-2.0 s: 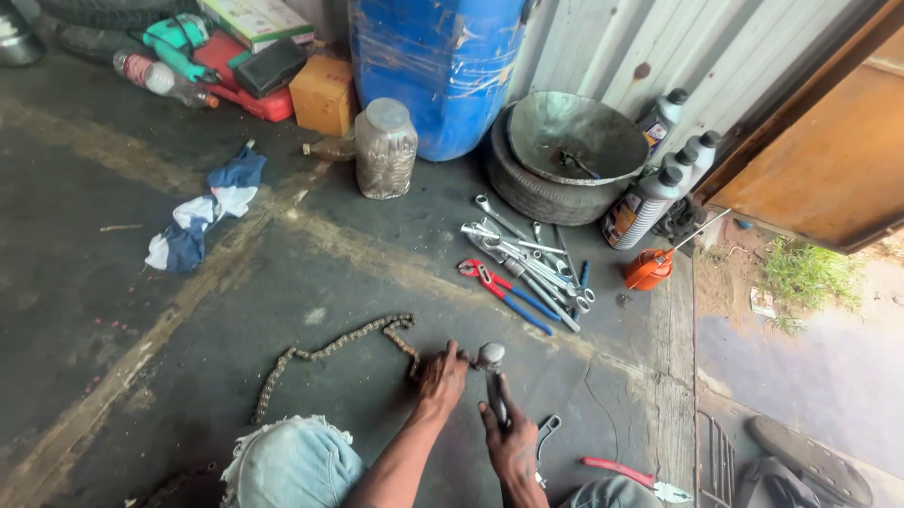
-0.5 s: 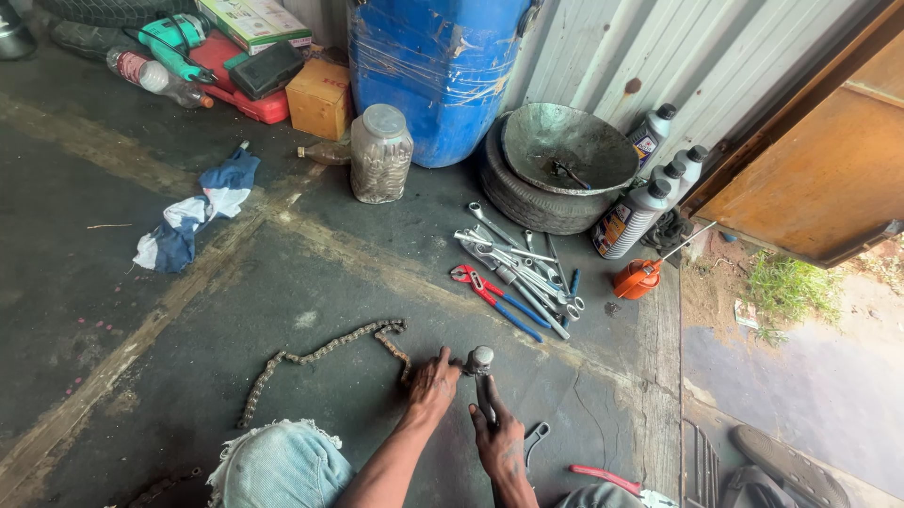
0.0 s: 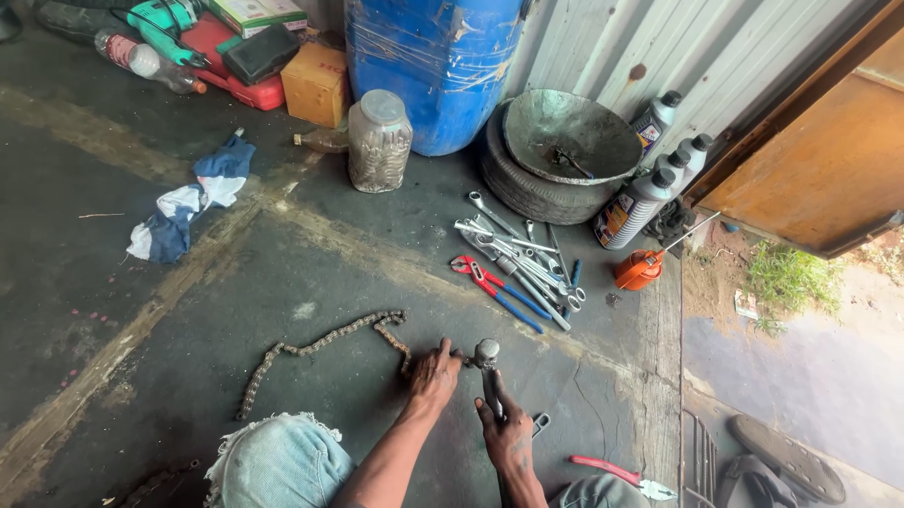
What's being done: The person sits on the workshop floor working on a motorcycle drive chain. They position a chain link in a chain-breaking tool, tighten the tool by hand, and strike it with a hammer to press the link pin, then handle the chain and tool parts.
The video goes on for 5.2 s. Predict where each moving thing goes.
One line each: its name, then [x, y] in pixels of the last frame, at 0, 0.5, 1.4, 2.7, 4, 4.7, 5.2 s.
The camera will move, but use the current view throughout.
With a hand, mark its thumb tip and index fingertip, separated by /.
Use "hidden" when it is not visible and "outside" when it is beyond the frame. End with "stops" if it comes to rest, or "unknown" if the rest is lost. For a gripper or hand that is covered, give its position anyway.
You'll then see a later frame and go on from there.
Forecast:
steel hammer with metal handle: [492, 387] [491, 387] [490, 389] [488, 389] [488, 396] [491, 405] [471, 400]
left hand: [458, 358]/[452, 363] [459, 358]/[451, 358] [460, 355]/[451, 355] [459, 354]/[447, 348] [451, 363]/[455, 353] [444, 350]/[443, 348] [451, 329]/[444, 311]
right hand: [480, 400]/[503, 372] [479, 400]/[501, 369] [478, 404]/[501, 374] [477, 402]/[501, 371] [480, 409]/[494, 392] [476, 419]/[504, 397] [451, 428]/[482, 393]

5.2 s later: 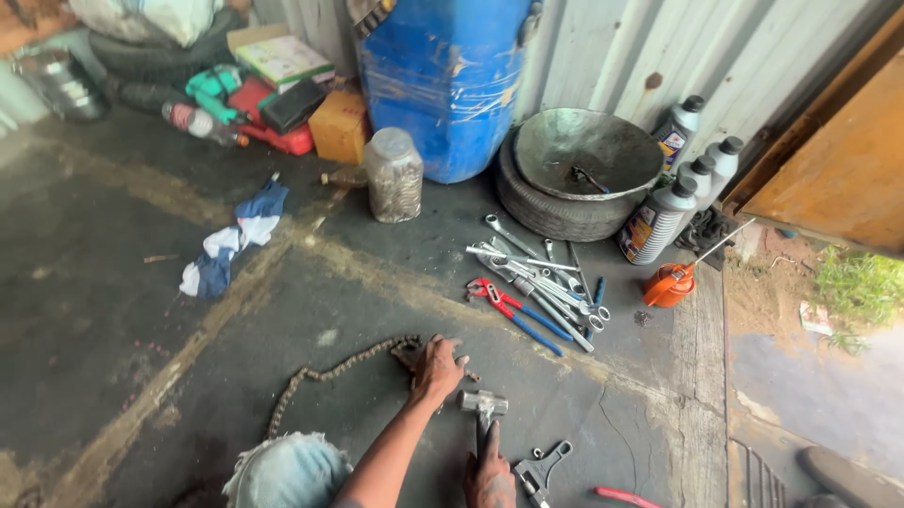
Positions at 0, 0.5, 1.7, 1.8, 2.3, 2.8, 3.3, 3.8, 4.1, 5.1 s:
steel hammer with metal handle: [484, 430] hidden [530, 427] [544, 422] [578, 430] stops
small dark metal nut: hidden [455, 309] [472, 373] [472, 373] [472, 373] hidden hidden hidden hidden hidden
left hand: [464, 357]/[457, 340] [473, 325]/[468, 304] [438, 403]/[451, 380] [444, 399]/[454, 380] [443, 401]/[451, 381] [434, 400]/[436, 396] [466, 416]/[468, 413] [454, 412]/[455, 407] [441, 426]/[447, 411] [458, 409]/[457, 403]

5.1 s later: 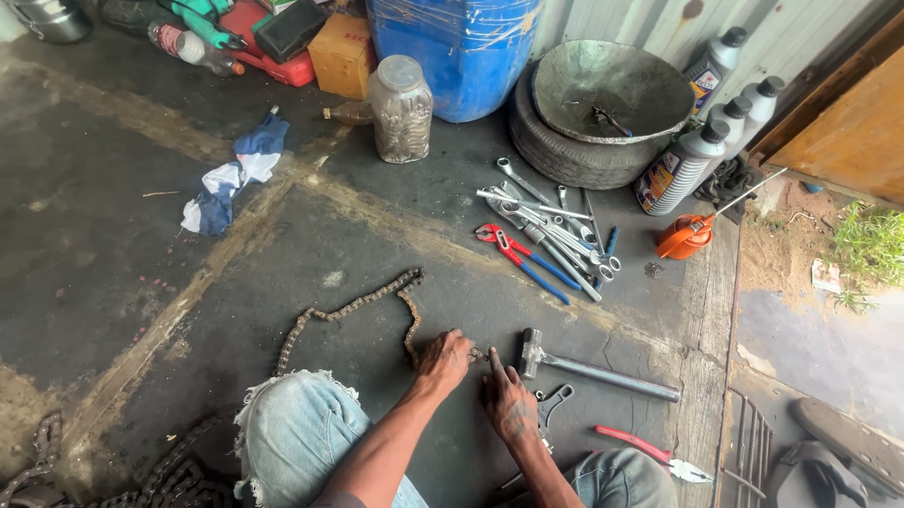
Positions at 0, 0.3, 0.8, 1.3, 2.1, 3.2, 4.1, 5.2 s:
steel hammer with metal handle: [589, 373] [589, 373] [589, 373] [589, 373] [589, 373] [576, 374] [494, 378] [493, 384]
right hand: [487, 382]/[495, 347] [485, 387]/[495, 350] [485, 390]/[495, 352] [485, 389]/[497, 350] [485, 387]/[496, 348] [566, 380]/[585, 376] [483, 404]/[510, 370] [483, 408]/[508, 375]

